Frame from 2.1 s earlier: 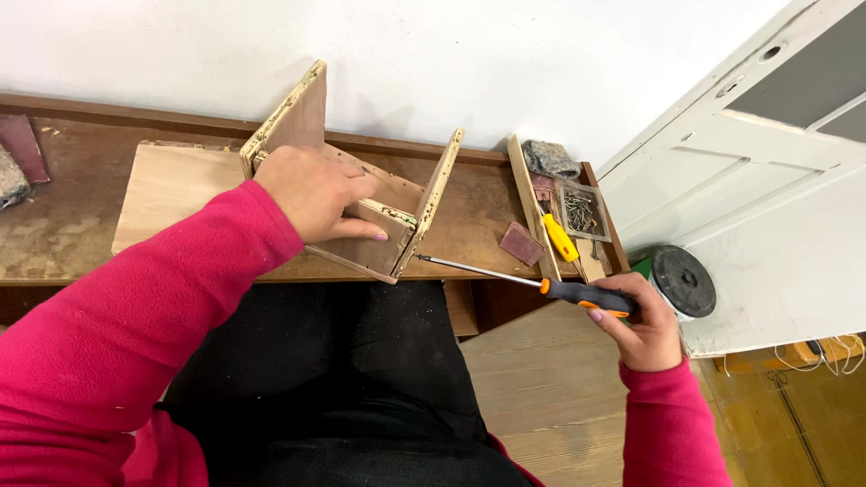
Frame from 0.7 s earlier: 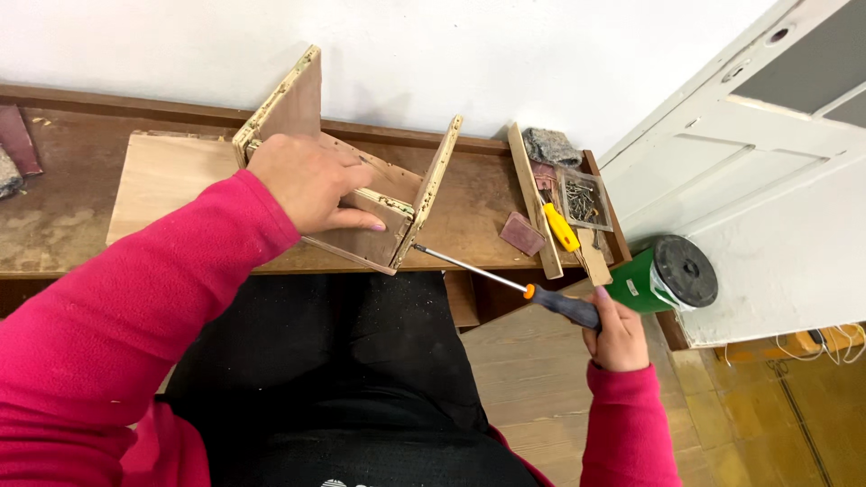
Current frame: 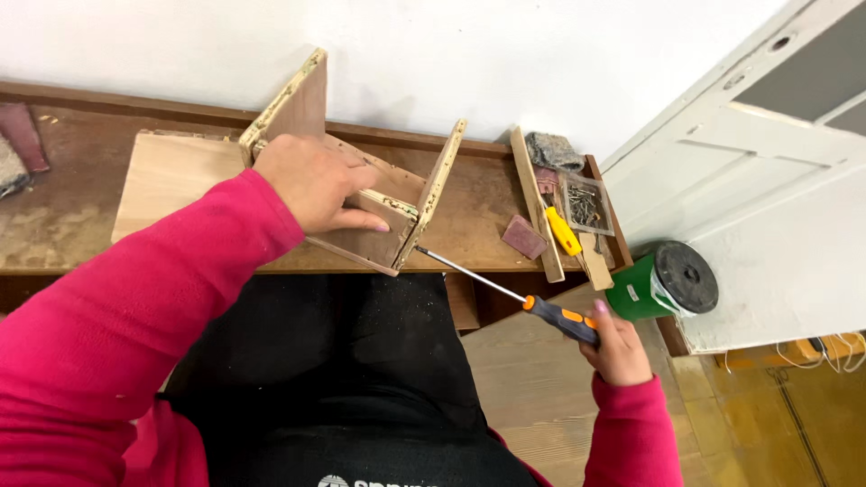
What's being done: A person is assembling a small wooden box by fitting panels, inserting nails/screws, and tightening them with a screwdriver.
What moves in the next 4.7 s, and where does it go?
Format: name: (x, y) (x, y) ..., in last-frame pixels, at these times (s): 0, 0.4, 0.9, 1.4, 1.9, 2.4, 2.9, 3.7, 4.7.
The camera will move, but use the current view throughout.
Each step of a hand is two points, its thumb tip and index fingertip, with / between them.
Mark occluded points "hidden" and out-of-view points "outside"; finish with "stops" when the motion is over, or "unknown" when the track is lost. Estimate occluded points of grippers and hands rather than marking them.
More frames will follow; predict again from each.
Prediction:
black and orange screwdriver: (529, 303) (540, 292) (539, 288) (537, 288) (538, 294) (534, 316) (493, 215) (455, 215) (455, 215)
left hand: (391, 226)/(353, 195) (389, 227)/(354, 193) (390, 226)/(360, 185) (390, 228)/(362, 183) (390, 229)/(376, 181) (390, 228)/(357, 191) stops
right hand: (600, 294)/(579, 321) (610, 323)/(597, 308) (605, 326)/(609, 299) (597, 328)/(604, 298) (583, 329)/(596, 301) (585, 326)/(576, 352) (504, 247)/(519, 240) (579, 214)/(585, 211) (610, 189)/(608, 193)

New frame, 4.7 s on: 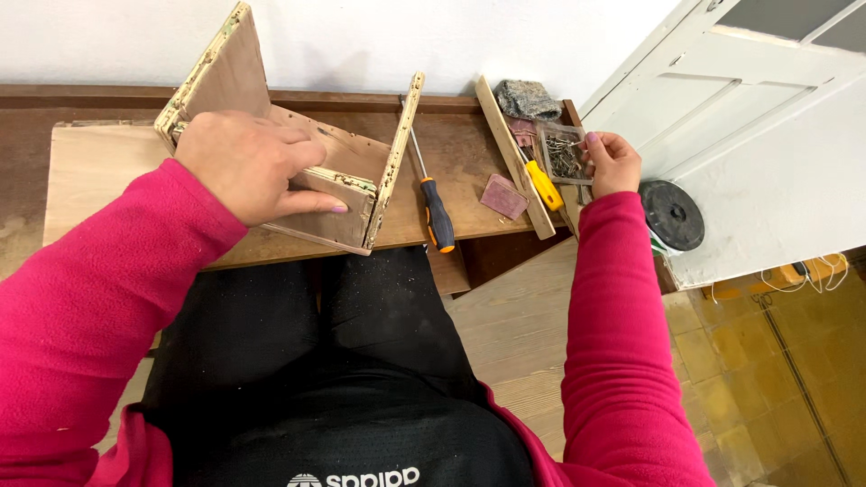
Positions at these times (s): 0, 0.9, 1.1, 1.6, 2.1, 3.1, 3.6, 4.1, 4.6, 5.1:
partly assembled plywood box: (306, 142) (302, 143) (302, 143) (304, 145) (304, 145) (304, 152) (305, 157) (310, 161) (309, 158) (312, 164)
small metal screw: hidden (464, 180) (460, 174) (381, 249) (374, 244) (377, 243) (355, 259) (352, 296) (349, 328) (382, 266)
left hand: (347, 207)/(301, 172) (346, 208)/(301, 170) (348, 208)/(299, 170) (348, 205)/(317, 156) (348, 209)/(321, 157) (349, 207)/(319, 159) (350, 209)/(327, 149) (349, 205)/(322, 157) (348, 213)/(308, 165) (332, 221)/(271, 179)
right hand: (589, 135)/(587, 139) (465, 188)/(466, 178) (458, 181)/(462, 163) (382, 257)/(396, 253) (375, 239)/(380, 241) (382, 248)/(392, 239) (375, 259)/(384, 246) (327, 316)/(326, 288) (346, 330)/(351, 327) (386, 279)/(396, 273)

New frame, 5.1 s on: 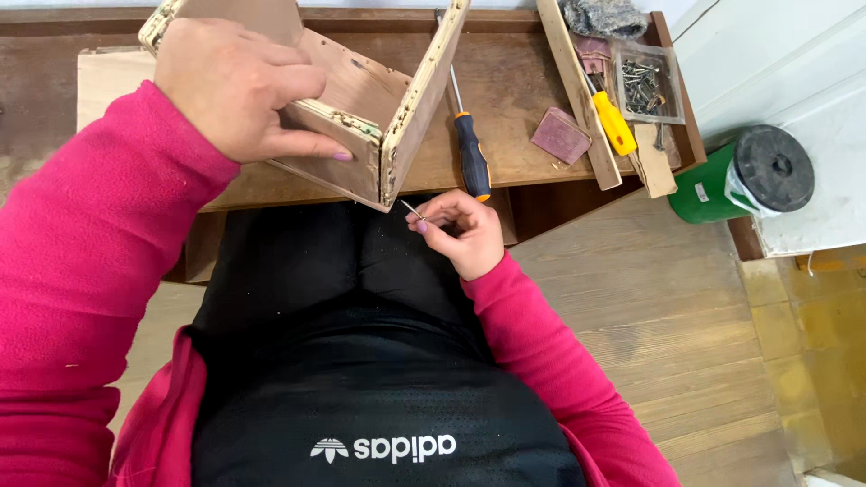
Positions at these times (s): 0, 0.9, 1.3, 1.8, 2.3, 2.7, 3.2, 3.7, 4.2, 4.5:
partly assembled plywood box: (329, 87) (327, 87) (328, 86) (328, 86) (332, 86) (332, 88) (336, 85) (321, 70) stops
small metal screw: (411, 210) (392, 209) (392, 206) (392, 207) (399, 202) (400, 200) hidden hidden hidden hidden
left hand: (353, 155)/(285, 105) (350, 155)/(285, 101) (353, 154)/(289, 99) (353, 154)/(287, 101) (362, 153)/(301, 99) (362, 152)/(310, 94) (367, 154)/(316, 91) (320, 66)/(310, 33) (265, 102)/(271, 103) (375, 186)/(355, 133)
right hand: (415, 225)/(426, 219) (399, 213)/(398, 206) (397, 205)/(400, 201) (393, 210)/(401, 201) (396, 205)/(408, 202) (401, 203)/(406, 199) (397, 211)/(420, 171) (410, 152)/(429, 108) (438, 116)/(446, 80) (443, 50)/(453, 16)

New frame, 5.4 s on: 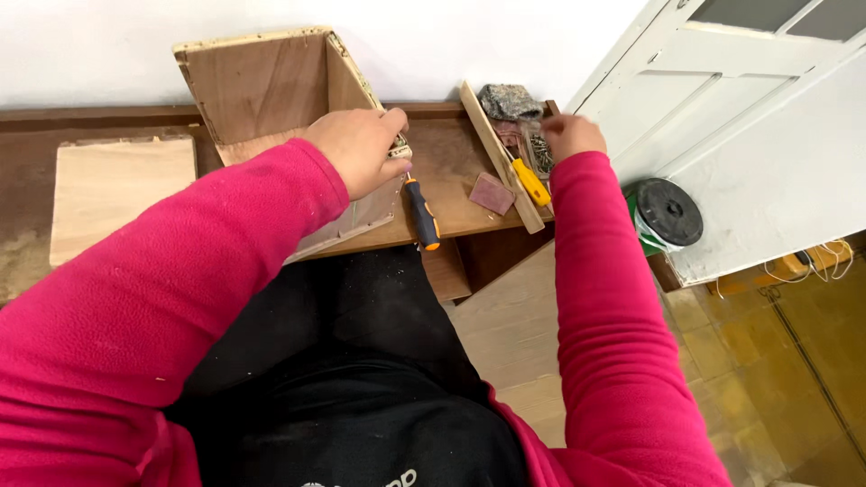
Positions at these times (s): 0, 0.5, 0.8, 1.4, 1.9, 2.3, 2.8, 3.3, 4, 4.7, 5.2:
left hand: (407, 167)/(391, 138) (384, 188)/(390, 143) (383, 184)/(390, 143) (384, 181)/(390, 143) stops
right hand: (545, 132)/(540, 121) (543, 148)/(540, 148) (543, 132)/(544, 127) (399, 179)/(399, 179) (392, 178)/(392, 179) (389, 183)/(392, 168) (388, 170)/(395, 155) (431, 161)/(411, 171) (540, 156)/(536, 147) stops

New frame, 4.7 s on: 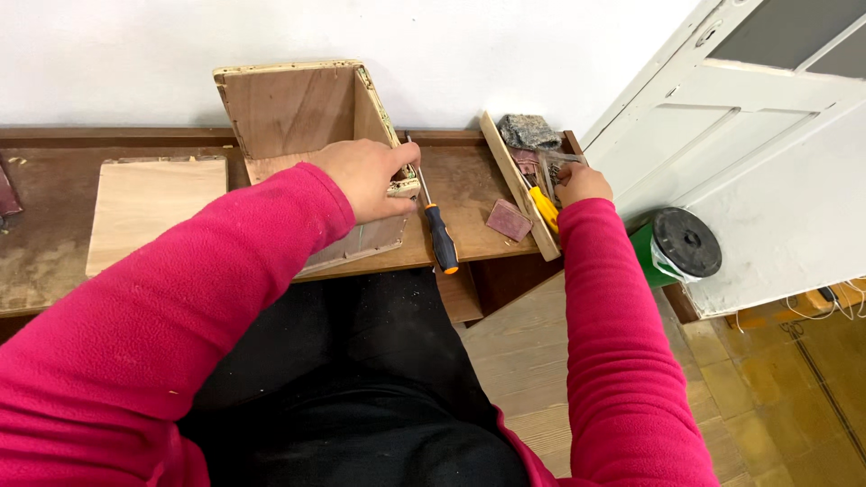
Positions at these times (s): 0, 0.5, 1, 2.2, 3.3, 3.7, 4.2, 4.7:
left hand: (408, 207)/(414, 164) (410, 203)/(412, 166) (399, 211)/(413, 161) (389, 199)/(401, 151) (395, 199)/(398, 154) stops
right hand: (560, 188)/(559, 179) (557, 186)/(553, 178) (427, 207)/(433, 204) (417, 202)/(417, 206) stops

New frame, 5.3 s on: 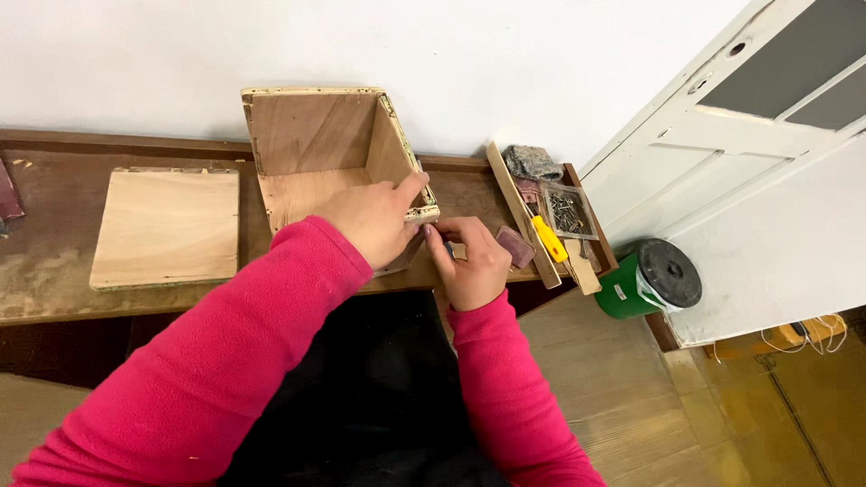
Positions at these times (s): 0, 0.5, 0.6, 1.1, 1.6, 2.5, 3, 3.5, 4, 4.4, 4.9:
right hand: (429, 226)/(434, 230) (429, 230)/(436, 232) (431, 229)/(435, 233) (432, 236)/(434, 239) (440, 245)/(447, 249) (432, 249)/(441, 251) (426, 249)/(430, 236) (425, 248)/(430, 235) (434, 249)/(439, 231) (516, 226)/(514, 224) (580, 210)/(573, 220)

